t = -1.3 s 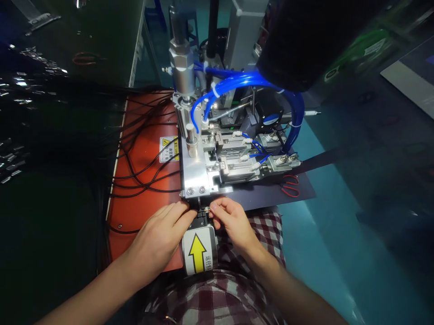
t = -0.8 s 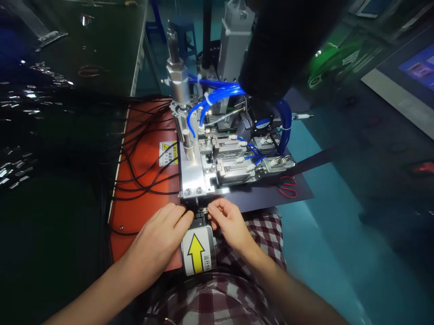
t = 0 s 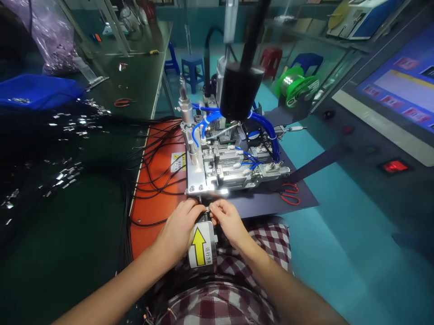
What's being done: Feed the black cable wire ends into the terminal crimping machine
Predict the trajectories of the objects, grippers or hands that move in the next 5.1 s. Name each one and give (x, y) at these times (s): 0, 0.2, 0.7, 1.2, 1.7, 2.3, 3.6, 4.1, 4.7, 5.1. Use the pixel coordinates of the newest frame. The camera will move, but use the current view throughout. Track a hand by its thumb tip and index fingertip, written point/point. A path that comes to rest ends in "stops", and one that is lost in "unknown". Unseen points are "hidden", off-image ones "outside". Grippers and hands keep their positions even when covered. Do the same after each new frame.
black cable with stripped wire ends: (151, 225) (146, 226) (148, 221) (154, 210) (160, 200) stops
black cable with stripped wire ends: hidden hidden hidden hidden (127, 274) (119, 259) (176, 231) (176, 231) (178, 224) (178, 220)
left hand: (197, 217)/(207, 212) (179, 227)/(187, 212) (167, 242)/(172, 217) (168, 208)/(173, 190) (119, 279)/(135, 291) (126, 273)/(133, 270) (205, 225)/(210, 219) (204, 222)/(209, 217) (203, 217)/(206, 216) (198, 210)/(197, 218)
right hand: (209, 203)/(212, 211) (209, 203)/(212, 211) (218, 201)/(214, 211) (228, 220)/(226, 227) (251, 217)/(250, 223) (227, 224)/(229, 237) (212, 217)/(210, 226) (207, 225)/(209, 228) (201, 226)/(204, 229) (200, 225)/(202, 230)

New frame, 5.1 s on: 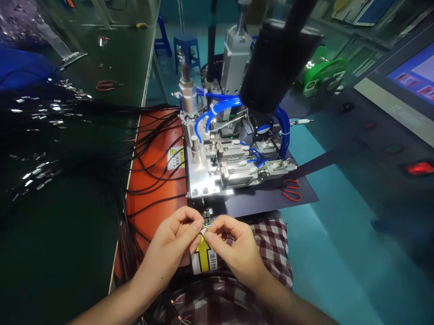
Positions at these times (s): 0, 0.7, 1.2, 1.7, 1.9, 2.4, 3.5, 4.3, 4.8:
black cable with stripped wire ends: (180, 229) (178, 234) (178, 234) (181, 238) (179, 235) (179, 235) (180, 234) (148, 230) (148, 230)
left hand: (204, 218)/(202, 225) (208, 232)/(208, 235) (210, 231)/(207, 232) (213, 239)/(209, 241) (210, 233)/(205, 238) (212, 232)/(207, 238) (210, 229)/(208, 233) (193, 219)/(207, 211) (194, 220)/(207, 210)
right hand: (206, 233)/(208, 238) (212, 229)/(214, 231) (212, 231)/(215, 233) (214, 231)/(214, 238) (217, 227)/(215, 231) (214, 232)/(215, 239) (215, 223)/(215, 232) (214, 206)/(217, 213) (216, 207)/(217, 214)

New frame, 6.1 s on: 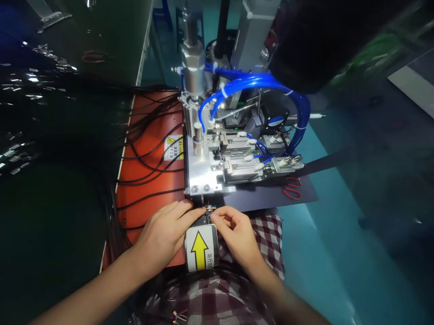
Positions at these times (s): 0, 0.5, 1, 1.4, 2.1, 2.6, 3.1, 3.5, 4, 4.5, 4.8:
black cable with stripped wire ends: (139, 227) (138, 227) (139, 228) (138, 229) (139, 229) (139, 230) (142, 228) (142, 227) (137, 224) (152, 199) (152, 199)
left hand: (189, 219)/(203, 211) (190, 218)/(203, 210) (190, 218)/(204, 211) (188, 218)/(203, 212) (189, 218)/(202, 213) (185, 224)/(203, 210) (192, 224)/(204, 211) (192, 225)/(204, 211) (167, 247)/(171, 218) (166, 229)/(171, 203) (153, 264)/(170, 263)
right hand: (212, 214)/(212, 220) (215, 208)/(216, 215) (208, 203)/(210, 209) (214, 204)/(215, 210) (216, 205)/(213, 208) (212, 205)/(213, 211) (211, 204)/(213, 214) (211, 203)/(212, 212) (210, 205)/(212, 215) (228, 205)/(224, 212) (238, 210)/(236, 216)

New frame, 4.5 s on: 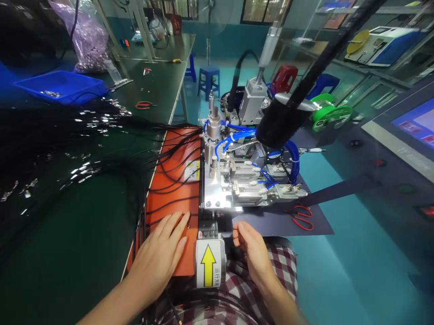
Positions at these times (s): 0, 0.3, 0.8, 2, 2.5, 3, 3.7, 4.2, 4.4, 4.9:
black cable with stripped wire ends: hidden (161, 265) (179, 247) (195, 235) (193, 234) (193, 233) (194, 236) (193, 230) stops
left hand: (184, 236)/(189, 214) (175, 260)/(187, 263) (183, 249)/(197, 248) (225, 239)/(216, 246) (222, 230)/(222, 240) (218, 231)/(221, 244) (219, 232)/(218, 246) (216, 226)/(212, 234) (219, 228)/(214, 235) (218, 225)/(215, 236)
right hand: (238, 222)/(234, 229) (247, 227)/(245, 234) (240, 236)/(236, 244) (237, 227)/(230, 233) (231, 223)/(226, 228) (226, 222)/(224, 228) (219, 233)/(221, 239) (218, 236)/(218, 243) stops

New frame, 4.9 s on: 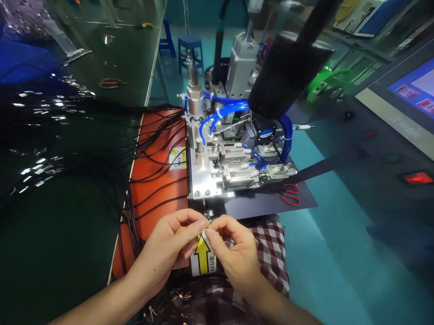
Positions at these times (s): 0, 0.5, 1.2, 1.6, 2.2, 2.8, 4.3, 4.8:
black cable with stripped wire ends: (183, 226) (182, 228) (183, 229) (183, 228) (184, 227) (151, 239) stops
left hand: (207, 218)/(205, 229) (208, 221)/(204, 229) (211, 223)/(206, 234) (210, 222)/(203, 233) (212, 227)/(208, 232) (200, 221)/(209, 214) stops
right hand: (207, 230)/(209, 238) (205, 230)/(207, 241) (213, 226)/(213, 234) (212, 229)/(209, 233) (214, 229)/(217, 238) (216, 210)/(219, 216) stops

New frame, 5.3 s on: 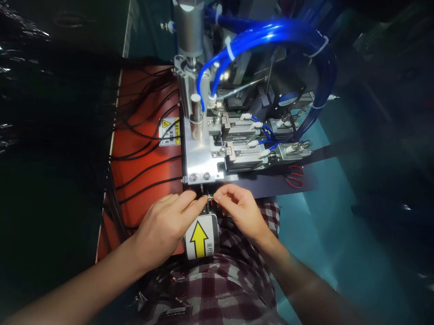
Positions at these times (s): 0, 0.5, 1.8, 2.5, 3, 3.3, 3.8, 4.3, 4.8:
right hand: (214, 195)/(217, 202) (215, 194)/(217, 204) (216, 194)/(215, 200) (208, 192)/(209, 198) (216, 193)/(217, 198) (214, 203)/(213, 208) (216, 198)/(216, 204) (212, 191)/(215, 199) (213, 191)/(215, 199)

